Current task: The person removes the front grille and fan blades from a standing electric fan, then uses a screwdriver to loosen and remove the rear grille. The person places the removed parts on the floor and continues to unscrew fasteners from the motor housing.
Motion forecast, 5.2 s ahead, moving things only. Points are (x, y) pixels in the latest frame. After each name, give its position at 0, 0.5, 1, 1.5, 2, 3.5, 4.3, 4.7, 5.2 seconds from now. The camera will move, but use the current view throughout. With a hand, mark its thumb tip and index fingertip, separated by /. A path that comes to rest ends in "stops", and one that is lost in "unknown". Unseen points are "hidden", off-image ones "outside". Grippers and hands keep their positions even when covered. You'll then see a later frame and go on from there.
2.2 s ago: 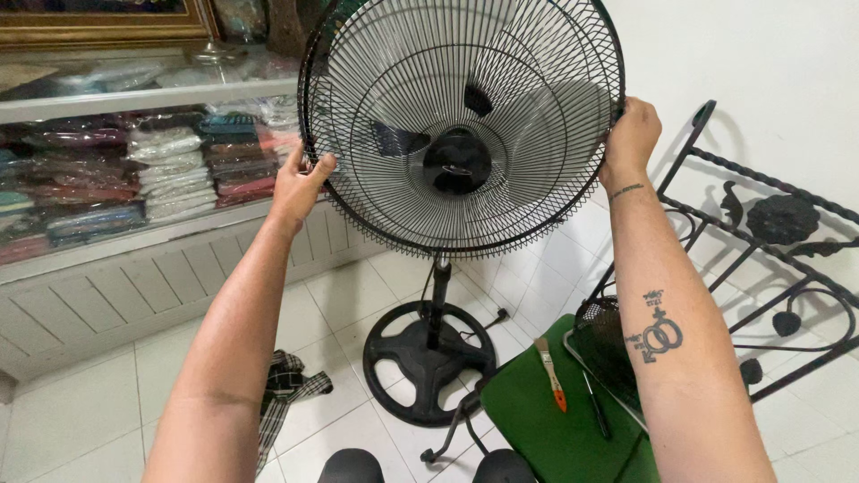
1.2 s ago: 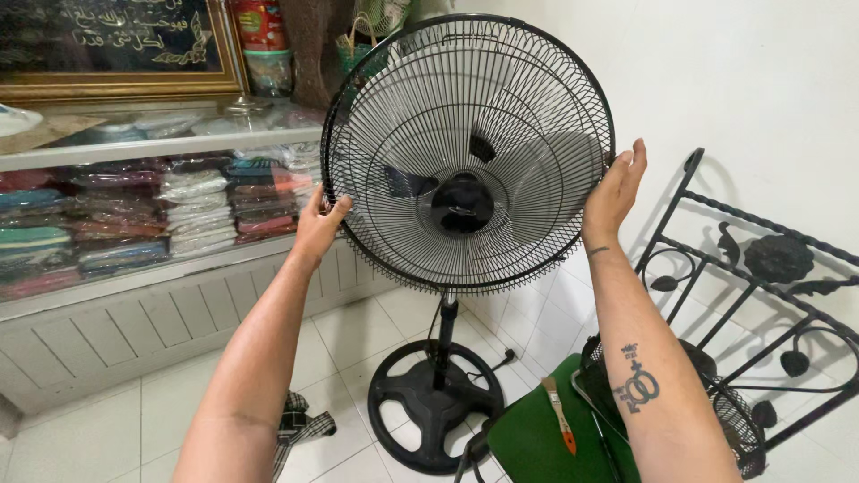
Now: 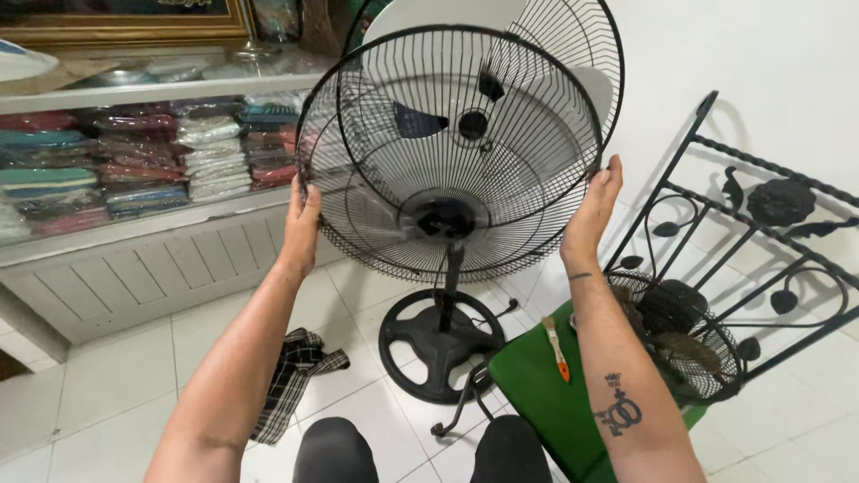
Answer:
black wire front fan grille: (447, 181) (361, 320) (335, 380) (331, 401) (336, 408) (438, 387) stops
grey three-blade fan propeller: (472, 121) (472, 121) (472, 121) (472, 121) (472, 121) (472, 121) (463, 135) stops
black blade retaining cap: (472, 125) (472, 125) (472, 125) (472, 125) (472, 125) (472, 125) (467, 140) stops
left hand: (311, 189)/(305, 168) (230, 311)/(249, 297) (248, 410)/(240, 390) (255, 447)/(236, 417) (283, 456)/(257, 438) (452, 183)/(459, 145) (476, 152)/(450, 148) (483, 144)/(456, 150) (479, 158)/(455, 147)
right hand: (607, 173)/(618, 155) (490, 291)/(479, 279) (425, 359)/(425, 344) (416, 388)/(419, 371) (408, 404)/(412, 386) (520, 199)/(529, 181) (571, 124)/(568, 121) (569, 153)/(570, 143) (572, 125)/(571, 112)

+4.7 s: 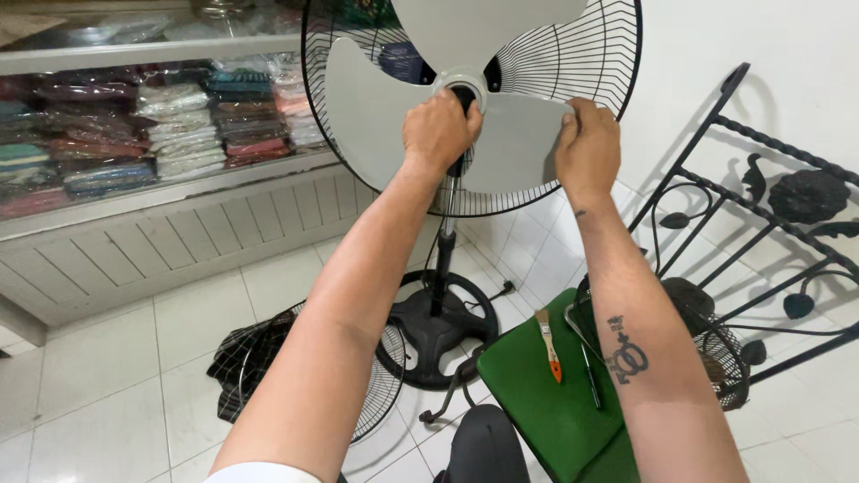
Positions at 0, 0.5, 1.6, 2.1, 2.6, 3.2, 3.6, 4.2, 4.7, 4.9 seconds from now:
left hand: (475, 104)/(445, 111) (470, 120)/(444, 107) (470, 125)/(468, 98) (456, 129)/(472, 109) (461, 132)/(443, 100) (457, 130)/(459, 97) (463, 131)/(462, 95) (449, 130)/(466, 104) (440, 144)/(465, 113) (460, 130)/(447, 86)
right hand: (569, 115)/(571, 103) (573, 81)/(573, 65) (567, 99)/(594, 81) (494, 151)/(523, 122) (475, 153)/(500, 118) (465, 160)/(482, 123) (466, 163)/(487, 132) (485, 155)/(495, 151) (516, 116)/(522, 108) (516, 116)/(523, 108)

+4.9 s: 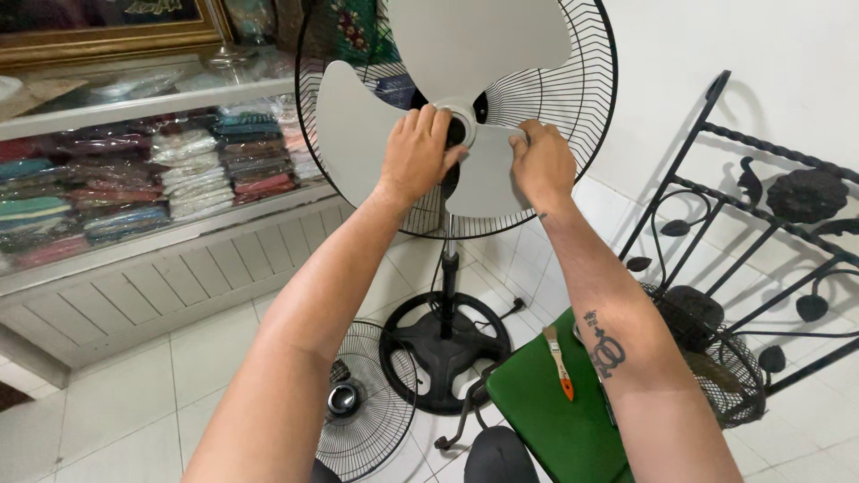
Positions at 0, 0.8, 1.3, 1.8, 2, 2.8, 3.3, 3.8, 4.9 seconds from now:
left hand: (460, 153)/(447, 112) (465, 150)/(456, 119) (452, 154)/(468, 123) (454, 165)/(471, 130) (468, 150)/(458, 115) (456, 153)/(471, 124) (459, 157)/(473, 123) (463, 156)/(471, 125) (473, 149)/(462, 119)
right hand: (514, 138)/(521, 130) (520, 122)/(524, 113) (520, 126)/(525, 116) (523, 125)/(528, 117) (524, 127)/(528, 117) (522, 127)/(529, 117) (482, 128)/(494, 114) stops

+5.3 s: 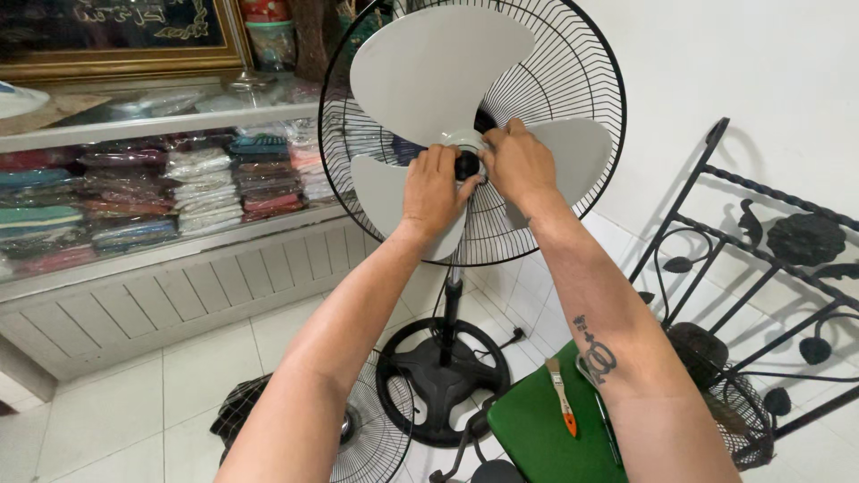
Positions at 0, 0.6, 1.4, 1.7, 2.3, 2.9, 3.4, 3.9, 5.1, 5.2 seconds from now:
grey three-blade fan propeller: (464, 157) (459, 151) (461, 151) (460, 150) (462, 151) (469, 154) (465, 177) (350, 320) (308, 452) (311, 454)
black blade retaining cap: (466, 165) (462, 156) (464, 160) (467, 161) (432, 162) (450, 177) (446, 194) (335, 337) (294, 461) (296, 465)
left hand: (476, 182)/(460, 155) (457, 196)/(476, 164) (455, 182)/(468, 150) (468, 172)/(476, 149) (438, 167)/(435, 140) (449, 184)/(445, 134) (446, 201)/(443, 149) (338, 343)/(325, 301) (299, 466)/(291, 449) (301, 470)/(293, 454)
right hand: (482, 154)/(487, 141) (482, 151)/(489, 143) (481, 151)/(491, 142) (480, 151)/(489, 141) (462, 157)/(493, 139) (469, 161)/(498, 141) (465, 184)/(495, 164) (352, 324)/(370, 302) (320, 454)/(329, 444) (322, 457)/(332, 448)

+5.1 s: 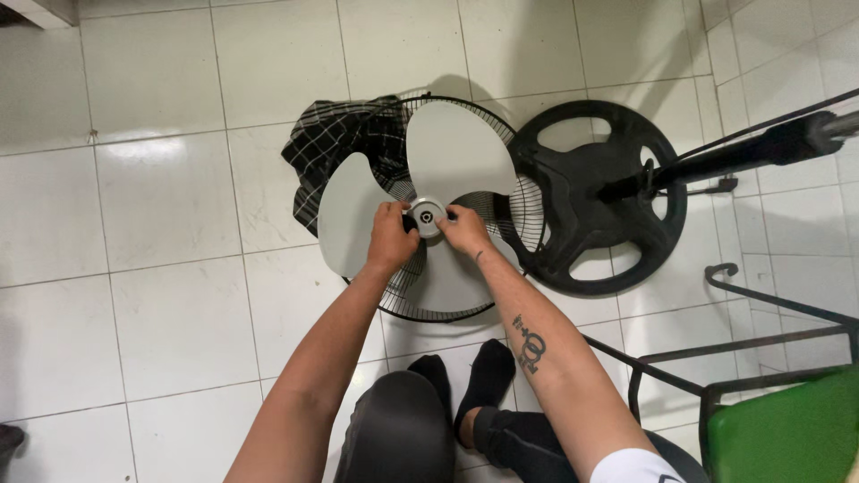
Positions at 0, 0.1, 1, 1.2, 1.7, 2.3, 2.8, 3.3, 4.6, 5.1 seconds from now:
grey three-blade fan propeller: (425, 216) (427, 217) (446, 234) stops
left hand: (412, 231)/(407, 206) (412, 233)/(407, 210) (421, 230)/(411, 200) (459, 217)/(453, 181) (704, 290)/(748, 242) (807, 449)/(847, 427) outside unknown
right hand: (436, 219)/(447, 207) (436, 221)/(448, 209) (473, 204)/(480, 181) (534, 183)/(546, 157) (844, 335)/outside outside outside unknown

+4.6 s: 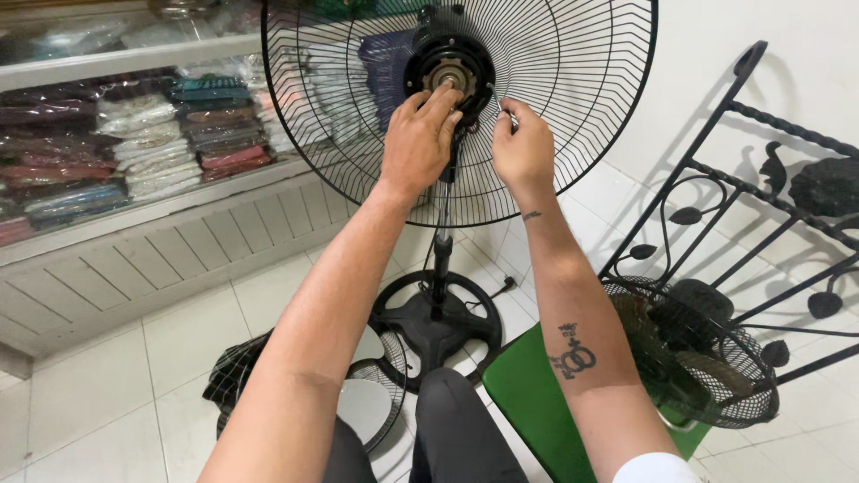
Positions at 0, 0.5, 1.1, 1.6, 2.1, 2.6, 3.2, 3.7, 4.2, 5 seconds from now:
black-handled screwdriver: (506, 113) (505, 114) (503, 112) (506, 114) (505, 112) (504, 109) (493, 97) (502, 103) (492, 117) (472, 115)
left hand: (457, 116)/(457, 93) (458, 115)/(457, 94) (460, 118)/(458, 94) (458, 117)/(457, 93) (458, 117)/(457, 96) (459, 116)/(457, 94) (460, 115)/(458, 94) (459, 114)/(456, 90) (482, 143)/(484, 108) (487, 130)/(464, 136)
right hand: (504, 116)/(503, 105) (503, 117)/(498, 107) (501, 115)/(495, 105) (502, 115)/(497, 104) (506, 112)/(500, 102) (504, 111)/(498, 101) (494, 106)/(495, 97) (510, 96)/(519, 89) (485, 124)/(500, 110) (489, 109)/(464, 110)

